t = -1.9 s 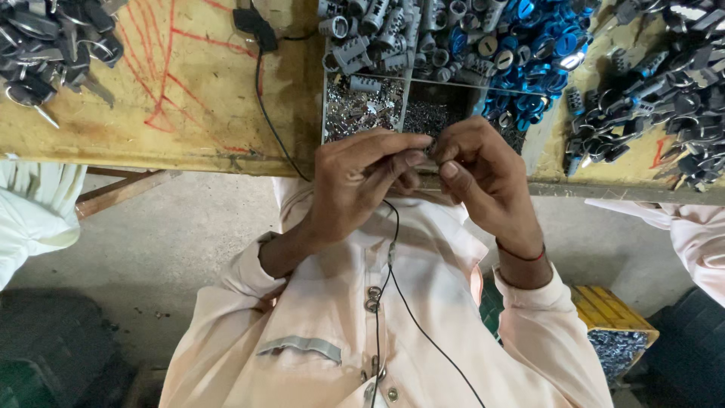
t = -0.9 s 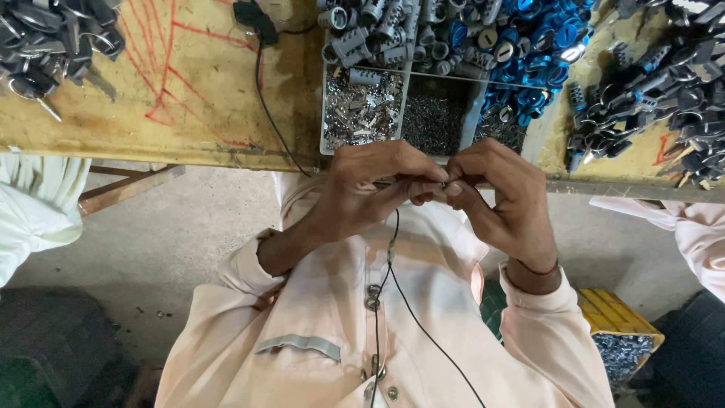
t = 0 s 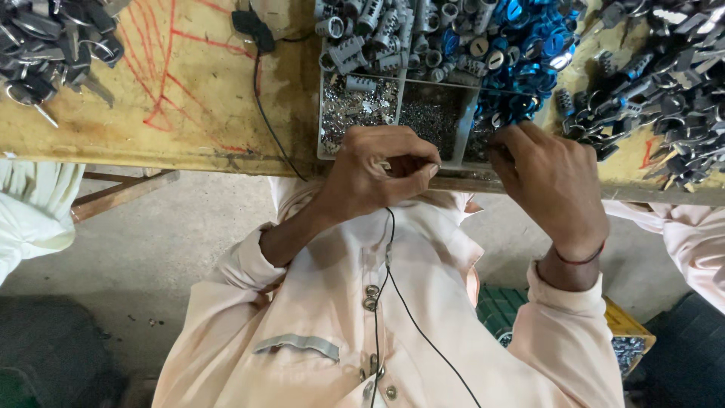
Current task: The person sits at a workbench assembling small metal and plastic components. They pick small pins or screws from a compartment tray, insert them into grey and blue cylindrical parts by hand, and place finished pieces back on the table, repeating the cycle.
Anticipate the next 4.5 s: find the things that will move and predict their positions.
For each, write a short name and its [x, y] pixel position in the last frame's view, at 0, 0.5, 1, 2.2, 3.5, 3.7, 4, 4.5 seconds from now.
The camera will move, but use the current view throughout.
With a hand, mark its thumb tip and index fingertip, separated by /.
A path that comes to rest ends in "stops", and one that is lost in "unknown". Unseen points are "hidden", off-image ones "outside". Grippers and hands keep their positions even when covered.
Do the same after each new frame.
grey slotted lock cylinder: hidden hidden hidden hidden [433, 154] [438, 167] [441, 167] [447, 167]
left hand: [430, 168]/[433, 158] [437, 170]/[440, 160] [435, 184]/[442, 173] [422, 174]/[425, 173] [432, 189]/[423, 162] [426, 177]/[430, 157] [412, 151]/[419, 136] [434, 182]/[430, 178]
right hand: [488, 150]/[497, 146] [498, 151]/[501, 147] [452, 187]/[459, 182] [480, 28]/[482, 13] [447, 176]/[439, 148] [445, 167]/[450, 143] [460, 45]/[468, 32] [470, 167]/[466, 155]

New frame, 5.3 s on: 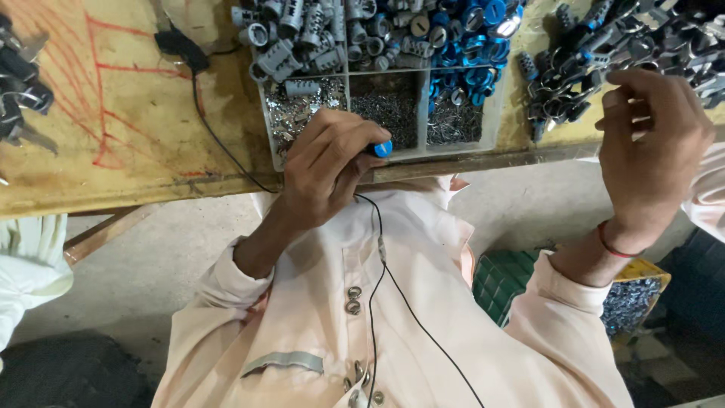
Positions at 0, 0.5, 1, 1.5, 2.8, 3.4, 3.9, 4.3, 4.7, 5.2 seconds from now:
bunch of black keys with lock cylinders: [563, 79] [563, 79] [563, 79] [577, 88] [545, 115] [539, 120] [554, 107] [565, 97] stops
grey slotted lock cylinder: [372, 148] [357, 155] [361, 163] [366, 168] hidden [522, 146] hidden hidden hidden hidden
blue lock cap: [383, 148] [366, 155] [370, 163] [376, 168] hidden [537, 146] hidden hidden hidden hidden
left hand: [379, 151]/[380, 131] [366, 158]/[364, 143] [369, 164]/[368, 150] [375, 170]/[375, 155] [492, 167]/[513, 136] [528, 174]/[542, 120] [378, 134]/[381, 110] [332, 140]/[327, 123] [327, 135]/[315, 131] [322, 145]/[325, 129]
right hand: [627, 88]/[621, 83] [609, 100]/[606, 97] [591, 115]/[583, 117] [611, 108]/[630, 98] [519, 144]/[530, 122] [569, 138]/[584, 129] [672, 74]/[682, 57] [590, 90]/[590, 79] [397, 135]/[402, 124] [397, 125]/[406, 114]

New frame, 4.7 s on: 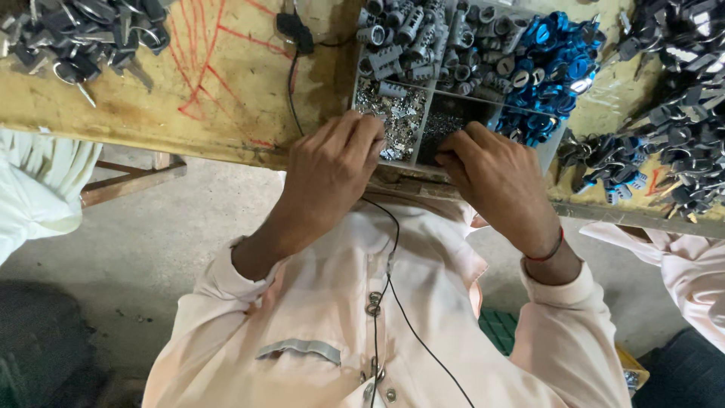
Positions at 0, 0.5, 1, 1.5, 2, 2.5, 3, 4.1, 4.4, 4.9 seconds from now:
left hand: [379, 142]/[371, 134] [373, 149]/[383, 134] [378, 144]/[388, 127] [358, 135]/[362, 120] [363, 135]/[363, 126] [448, 177]/[458, 162] [444, 177]/[461, 160] [447, 171]/[452, 152] [450, 196]/[454, 183] [449, 186]/[456, 176]
right hand: [439, 160]/[446, 151] [441, 151]/[451, 143] [451, 149]/[458, 139] [471, 143]/[473, 138] [465, 150]/[463, 153] [471, 171]/[452, 171] [472, 169]/[451, 173] [461, 169]/[467, 160] [465, 189]/[476, 160] [482, 176]/[487, 164]

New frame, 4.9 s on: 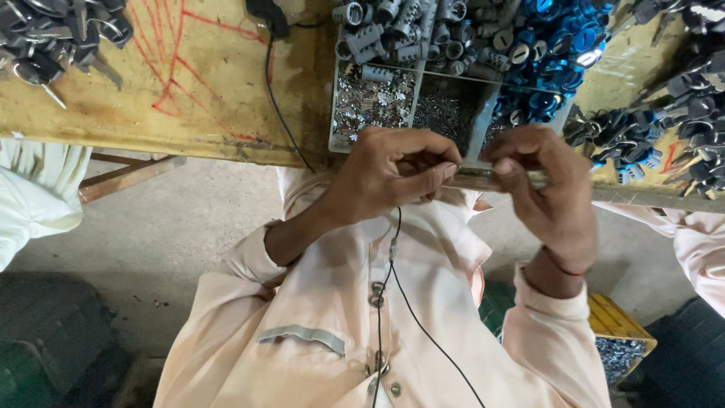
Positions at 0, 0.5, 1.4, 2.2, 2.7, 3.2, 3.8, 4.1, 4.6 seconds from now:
grey slotted lock cylinder: hidden hidden hidden hidden hidden [458, 165] [441, 161] [452, 175] [436, 146]
left hand: [446, 173]/[454, 162] [445, 166]/[451, 154] [440, 171]/[449, 163] [429, 187]/[433, 179] [430, 161]/[434, 156] [435, 173]/[436, 170] [435, 162]/[428, 159] [442, 184]/[447, 159] [433, 158]/[430, 142]
right hand: [482, 162]/[487, 148] [523, 141]/[532, 133] [461, 171]/[478, 170] [442, 190]/[452, 176] [535, 38]/[547, 23] [465, 171]/[465, 150] [473, 183]/[454, 155] [444, 175]/[454, 149] [491, 57]/[497, 45]

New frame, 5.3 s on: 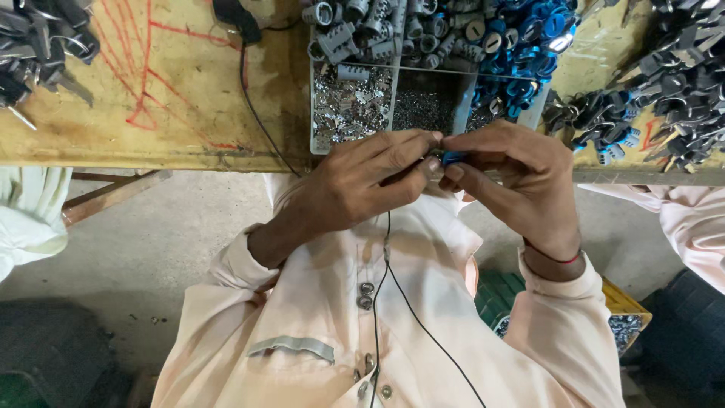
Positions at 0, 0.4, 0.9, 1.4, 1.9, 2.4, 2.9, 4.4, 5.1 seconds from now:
bunch of black keys with lock cylinders: [595, 121] [595, 121] [595, 121] [595, 121] [595, 121] [595, 121] [578, 103] [613, 167] [578, 179]
grey slotted lock cylinder: [434, 156] [452, 157] [426, 153] [399, 148] [399, 146] [400, 146] [401, 147] [508, 164] [552, 194]
blue lock cap: [452, 156] [463, 154] [436, 153] [408, 151] [408, 149] [410, 149] [412, 149] [521, 167] [560, 198]
left hand: [423, 180]/[417, 170] [433, 185]/[435, 175] [452, 192]/[458, 166] [404, 146]/[412, 133] [405, 151]/[408, 131] [406, 152]/[409, 133] [405, 151]/[412, 132] [500, 178]/[528, 150] [553, 216]/[586, 182]
right hand: [456, 171]/[454, 143] [474, 153]/[482, 146] [453, 175]/[467, 142] [644, 137]/[646, 131] [594, 118]/[623, 93] [639, 129]/[648, 117] [565, 109]/[567, 97] [706, 186]/[673, 176] [583, 196]/[602, 151]

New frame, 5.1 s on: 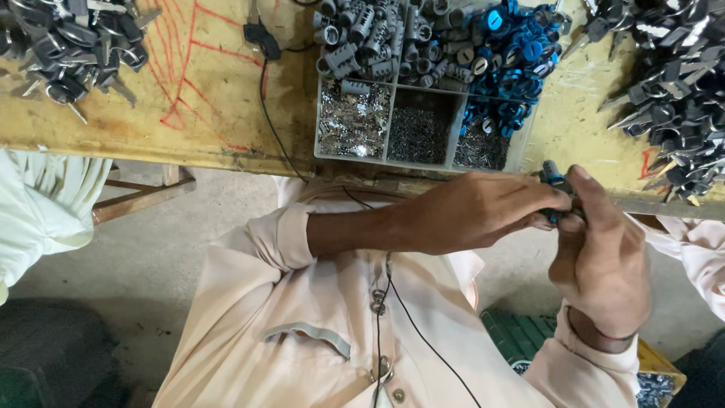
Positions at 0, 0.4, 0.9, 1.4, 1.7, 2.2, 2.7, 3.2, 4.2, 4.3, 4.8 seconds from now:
bunch of black keys with lock cylinders: [566, 195] [663, 131] [563, 131] stops
left hand: [545, 233]/[575, 199] [465, 176]/[485, 140] [362, 142]/[363, 135] [366, 138]/[365, 135] [371, 147]/[369, 136] [368, 148]/[364, 138] [364, 142]/[358, 134] [368, 150]/[370, 133] [426, 172]/[430, 161] [424, 174]/[429, 163] [428, 152]/[429, 146]
right hand: [579, 218]/[593, 172] [683, 193]/[709, 171] [499, 162]/[502, 149] [427, 151]/[435, 143] [426, 150]/[434, 143] [436, 142]/[440, 134] [445, 141]/[447, 134] [440, 150]/[444, 148] [444, 169]/[463, 140] [446, 170]/[459, 143] [479, 156]/[487, 152]

